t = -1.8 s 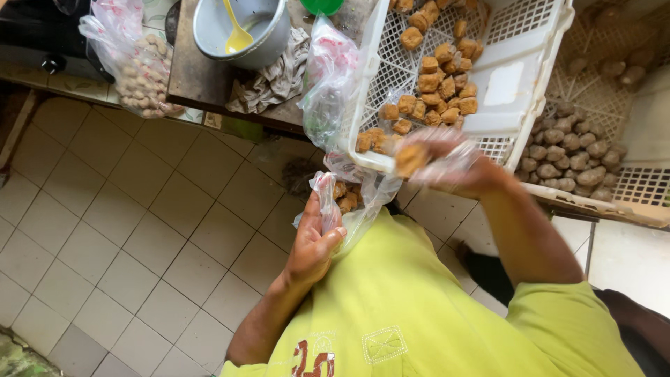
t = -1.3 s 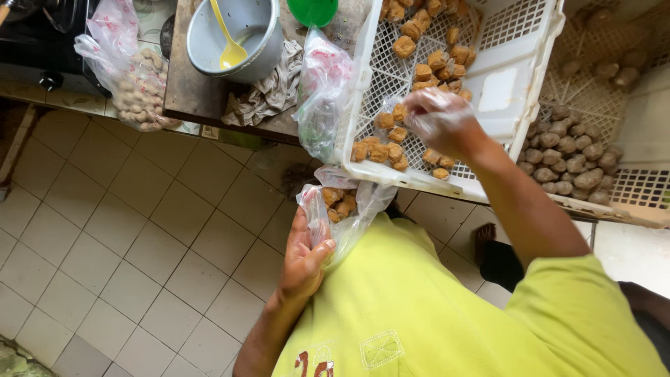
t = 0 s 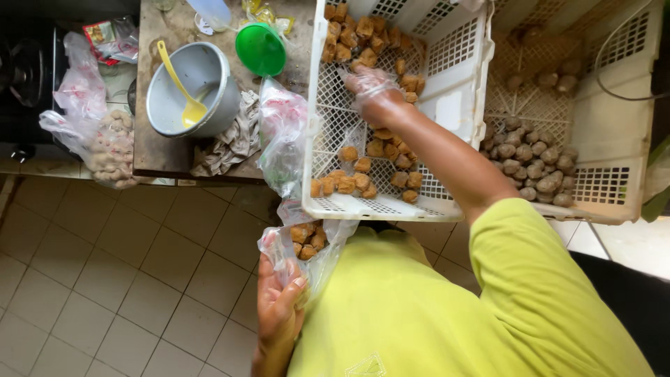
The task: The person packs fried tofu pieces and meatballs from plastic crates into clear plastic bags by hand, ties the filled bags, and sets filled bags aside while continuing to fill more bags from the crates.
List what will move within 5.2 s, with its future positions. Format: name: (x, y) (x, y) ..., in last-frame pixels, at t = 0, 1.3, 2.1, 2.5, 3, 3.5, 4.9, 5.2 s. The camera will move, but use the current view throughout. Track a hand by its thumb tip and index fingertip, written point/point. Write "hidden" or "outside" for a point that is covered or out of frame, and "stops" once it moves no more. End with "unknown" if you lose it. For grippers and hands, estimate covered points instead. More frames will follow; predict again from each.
clear plastic bag of fried tofu: (307, 245) (317, 249) (324, 248) (314, 252) (307, 245) (313, 241) (313, 245) (294, 244)
fried tofu pieces: hidden hidden hidden hidden (366, 53) (379, 71) hidden hidden
fried tofu pieces: hidden hidden hidden hidden hidden hidden (340, 194) (302, 244)
left hand: (302, 283)/(273, 238) (300, 282)/(274, 235) (314, 277)/(288, 229) (306, 283)/(281, 234) (305, 280)/(274, 239) (309, 275)/(285, 229) (307, 275)/(285, 227) (294, 275)/(270, 224)
right hand: (364, 99)/(345, 73) (384, 216)/(376, 212) (367, 211)/(357, 200) (358, 185)/(355, 189) (368, 73)/(357, 50) (380, 74)/(377, 54) (340, 198)/(329, 187) (331, 243)/(325, 239)

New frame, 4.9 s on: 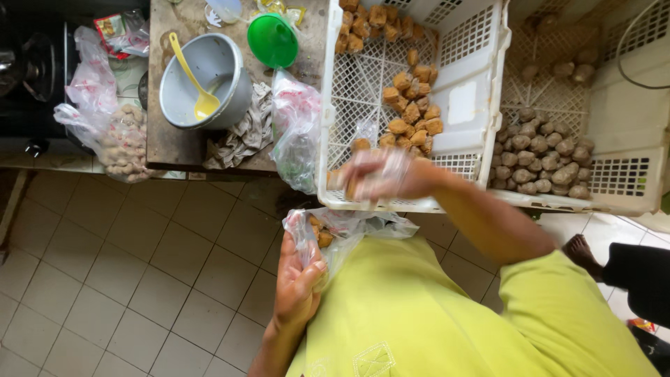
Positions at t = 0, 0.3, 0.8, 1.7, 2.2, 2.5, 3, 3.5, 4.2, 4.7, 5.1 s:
clear plastic bag of fried tofu: (327, 236) (309, 235) (311, 241) (315, 235) (313, 235) (303, 236) (307, 239) (310, 226) (306, 234) (305, 234) (300, 243)
fried tofu pieces: (355, 184) (317, 235) hidden hidden hidden hidden hidden hidden hidden hidden hidden
fried tofu pieces: hidden hidden hidden hidden (357, 50) (310, 228) hidden hidden hidden hidden hidden
fried tofu pieces: hidden hidden hidden hidden hidden hidden hidden hidden hidden (357, 52) (294, 231)
left hand: (321, 266)/(299, 218) (310, 265)/(284, 215) (311, 278)/(285, 227) (309, 269)/(281, 223) (309, 265)/(277, 226) (310, 266)/(279, 219) (301, 271)/(270, 226) (307, 259)/(276, 217) (302, 270)/(267, 228) (304, 271)/(276, 231) (298, 279)/(275, 227)
right hand: (356, 188)/(344, 177) (346, 234)/(340, 229) (398, 106)/(390, 94) (349, 88)/(347, 70) (362, 42)/(353, 33) (330, 247)/(319, 244) (383, 69)/(378, 63) (346, 194)/(327, 192) (347, 36)/(341, 27) (359, 61)/(352, 47) (326, 260)/(303, 246)

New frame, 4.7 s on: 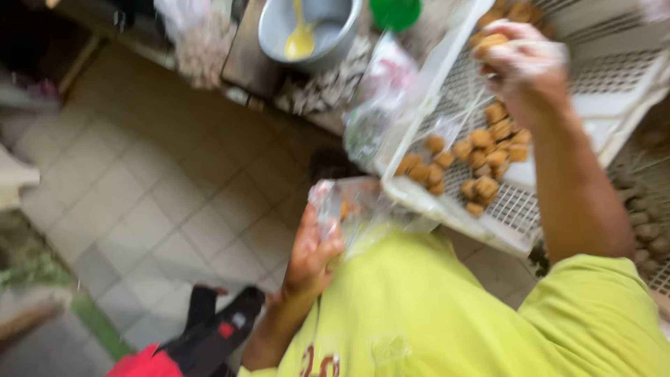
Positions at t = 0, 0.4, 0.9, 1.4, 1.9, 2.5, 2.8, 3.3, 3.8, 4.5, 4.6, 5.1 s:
clear plastic bag of fried tofu: (351, 212) (345, 219) (357, 214) (363, 211) (370, 224) (373, 224) (377, 224) (375, 225) (370, 220) (374, 223) (373, 223) (366, 228)
fried tofu pieces: (490, 47) (343, 205) hidden hidden hidden hidden hidden hidden hidden hidden hidden hidden
fried tofu cube: hidden hidden hidden (501, 83) (475, 172) (509, 148) (587, 65) (573, 61) stops
left hand: (338, 246)/(324, 196) (331, 253)/(327, 194) (334, 246)/(320, 193) (344, 251)/(331, 194) (344, 258)/(344, 198) (347, 261)/(344, 202) (353, 258)/(346, 201) (356, 259)/(342, 205) (361, 260)/(349, 202) (354, 264)/(342, 205) (354, 264)/(343, 205) (348, 265)/(344, 203)
right hand: (487, 59)/(485, 39) (361, 245)/(345, 222) (478, 34)/(484, 6) (517, 70)/(499, 66) (497, 167)/(469, 161) (536, 139)/(507, 141) (596, 86)/(601, 72) (536, 97)/(542, 97) (412, 231)/(400, 211) (421, 182)/(420, 174) (430, 172)/(434, 166) (386, 244)/(376, 224)

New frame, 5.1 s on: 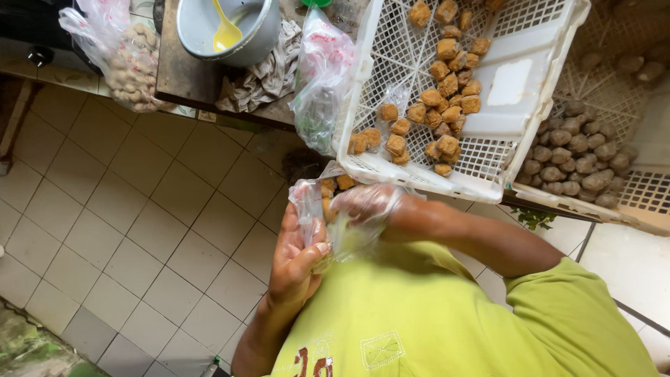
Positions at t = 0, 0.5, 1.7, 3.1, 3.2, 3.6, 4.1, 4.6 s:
clear plastic bag of fried tofu: (333, 207) (334, 206) (337, 216) (345, 214) (346, 213) (347, 214) (350, 219) (344, 215)
fried tofu pieces: hidden hidden hidden (431, 94) (431, 95) (428, 143) hidden hidden
left hand: (323, 248)/(306, 188) (320, 247)/(302, 191) (320, 253)/(295, 197) (327, 250)/(308, 193) (327, 249)/(308, 192) (330, 249)/(313, 191) (329, 254)/(314, 195) (327, 248)/(309, 192)
right hand: (359, 219)/(344, 202) (395, 121)/(390, 116) (386, 147)/(379, 139) (425, 88)/(434, 70) (422, 92)/(430, 67) (434, 143)/(419, 128) (438, 117)/(430, 113) (431, 111)/(435, 109)

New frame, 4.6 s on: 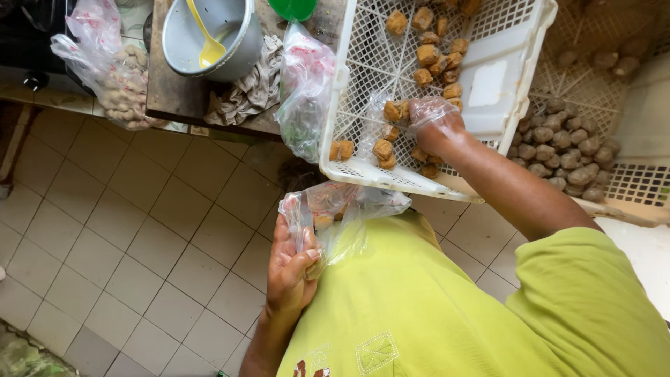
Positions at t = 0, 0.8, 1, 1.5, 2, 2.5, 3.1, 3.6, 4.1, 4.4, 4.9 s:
clear plastic bag of fried tofu: (330, 220) (330, 219) (328, 220) (327, 214) (326, 207) (318, 215) (322, 210) (328, 209) (323, 214) (322, 209) (311, 205)
fried tofu pieces: hidden (450, 100) (435, 146) hidden hidden hidden hidden hidden hidden hidden hidden
left hand: (314, 254)/(296, 200) (310, 249)/(297, 193) (308, 250)/(295, 193) (303, 245)/(290, 190) (311, 241)/(293, 188) (309, 245)/(298, 191) (311, 248)/(289, 197) (312, 246)/(296, 193) (316, 246)/(304, 188) (301, 247)/(286, 192) (300, 243)/(276, 199)
right hand: (414, 115)/(418, 113) (459, 93)/(448, 84) (449, 136)/(429, 133) (393, 165)/(389, 155) (426, 99)/(420, 86) (336, 233)/(315, 221) (424, 52)/(418, 41) (447, 47)/(427, 52) (337, 227)/(321, 208) (361, 179)/(351, 171) (392, 1)/outside

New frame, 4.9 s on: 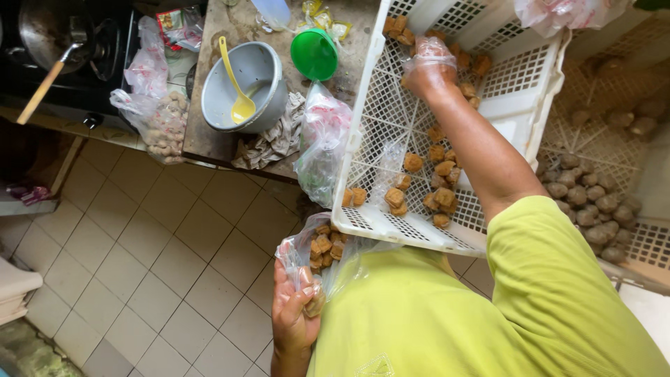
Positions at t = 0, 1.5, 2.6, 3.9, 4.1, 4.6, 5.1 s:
clear plastic bag of fried tofu: (322, 252) (339, 250) (325, 256) (326, 249) (326, 251) (317, 253) (323, 249)
left hand: (310, 291)/(290, 245) (326, 282)/(312, 229) (310, 290)/(295, 243) stops
right hand: (408, 63)/(415, 34) (399, 196)/(389, 187) (440, 89)/(431, 86) (436, 71)/(435, 54) (413, 101)/(407, 89) (363, 235)/(354, 220) (457, 66)/(456, 59)

